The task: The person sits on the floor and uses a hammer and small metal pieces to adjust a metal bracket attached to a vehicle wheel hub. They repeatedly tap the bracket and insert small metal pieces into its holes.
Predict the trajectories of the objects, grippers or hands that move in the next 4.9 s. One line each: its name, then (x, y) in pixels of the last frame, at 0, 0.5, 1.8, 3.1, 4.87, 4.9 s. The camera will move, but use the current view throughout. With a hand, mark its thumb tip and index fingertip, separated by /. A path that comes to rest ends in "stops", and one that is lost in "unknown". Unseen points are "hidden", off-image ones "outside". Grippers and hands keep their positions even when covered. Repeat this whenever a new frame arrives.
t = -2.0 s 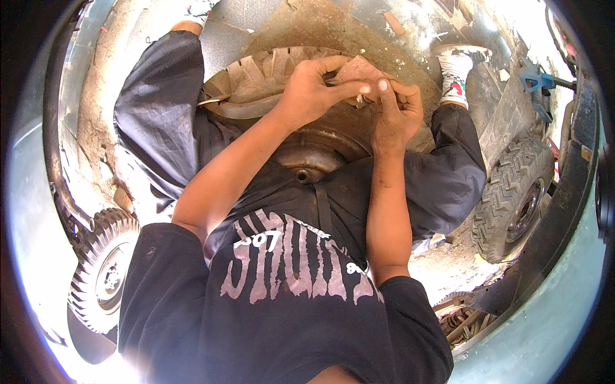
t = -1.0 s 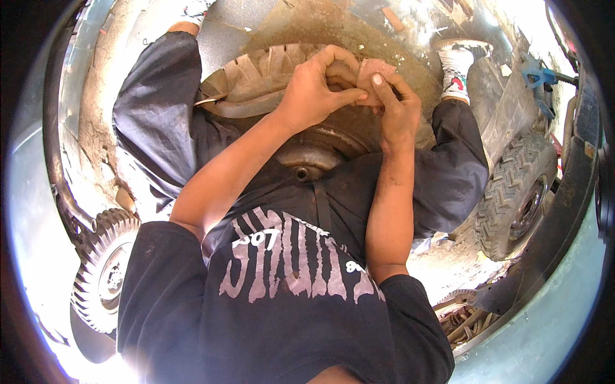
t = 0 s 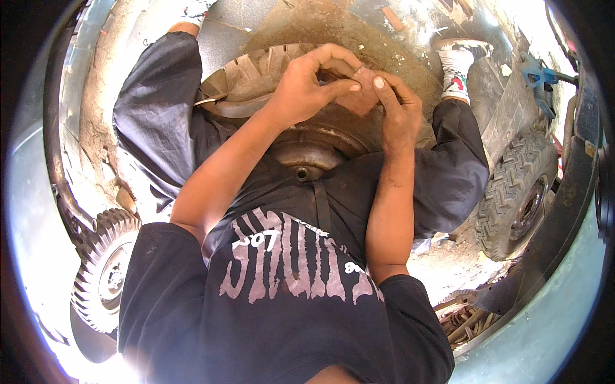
small reddish-brown piece of sandpaper: (361, 93) (360, 89) (354, 87) (342, 85) (350, 77) (351, 79)
left hand: (357, 86)/(357, 71) (351, 85)/(361, 65) (349, 80)/(347, 78) (347, 74)/(350, 65) (340, 75)/(344, 63) (340, 76)/(345, 63)
right hand: (374, 80)/(372, 73) (362, 94)/(366, 77) (359, 88)/(362, 80) (342, 90)/(354, 85) (350, 87)/(358, 71) (351, 87)/(360, 72)

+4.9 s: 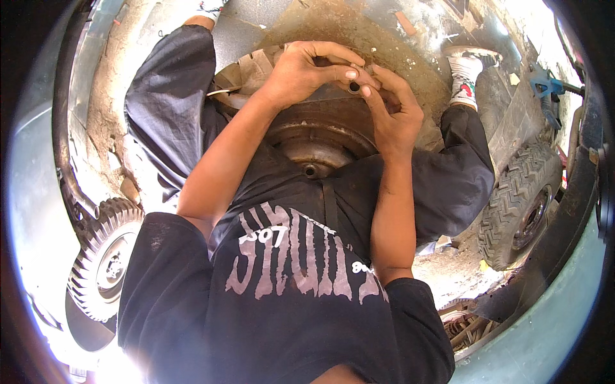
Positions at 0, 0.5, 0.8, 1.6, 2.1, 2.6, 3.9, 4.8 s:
small reddish-brown piece of sandpaper: (364, 78) (376, 79) (376, 86) (397, 101) (390, 100) (379, 87) (382, 91) (380, 85)
left hand: (354, 74)/(359, 63) (359, 77)/(366, 68) (371, 91)/(370, 81) (365, 104)/(367, 78) (367, 104)/(365, 77) stops
right hand: (364, 86)/(374, 72) (374, 85)/(377, 72) (380, 88)/(377, 79) (397, 103)/(404, 96) (387, 111)/(394, 87) (382, 95)/(388, 82) (380, 97)/(386, 89) (377, 91)/(385, 84)

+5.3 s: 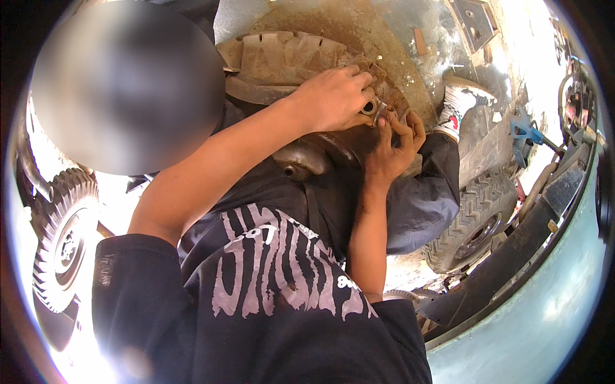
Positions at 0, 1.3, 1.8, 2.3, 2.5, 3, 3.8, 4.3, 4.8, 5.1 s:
small reddish-brown piece of sandpaper: (384, 114) (379, 104) (379, 101) (387, 121) (401, 130) (394, 129) (378, 123) (380, 123) (380, 130) (376, 126)
right hand: (378, 116)/(387, 113) (370, 107)/(383, 104) (372, 108)/(384, 106) (380, 122)/(392, 122) (397, 130)/(411, 125) (382, 124)/(388, 124) (384, 119)/(377, 123) (382, 120)/(373, 128) (388, 128)/(375, 130) (380, 122)/(368, 133)

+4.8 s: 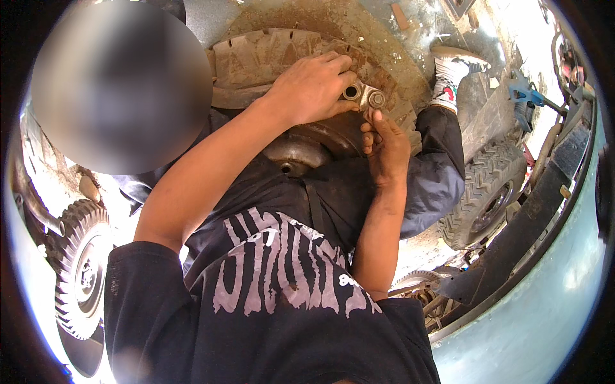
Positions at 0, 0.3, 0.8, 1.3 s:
small reddish-brown piece of sandpaper: (371, 114) (367, 110) (361, 102) (365, 108)
right hand: (378, 111)/(367, 115) (369, 107)/(360, 120) (363, 98)/(357, 116) (368, 107)/(357, 123)

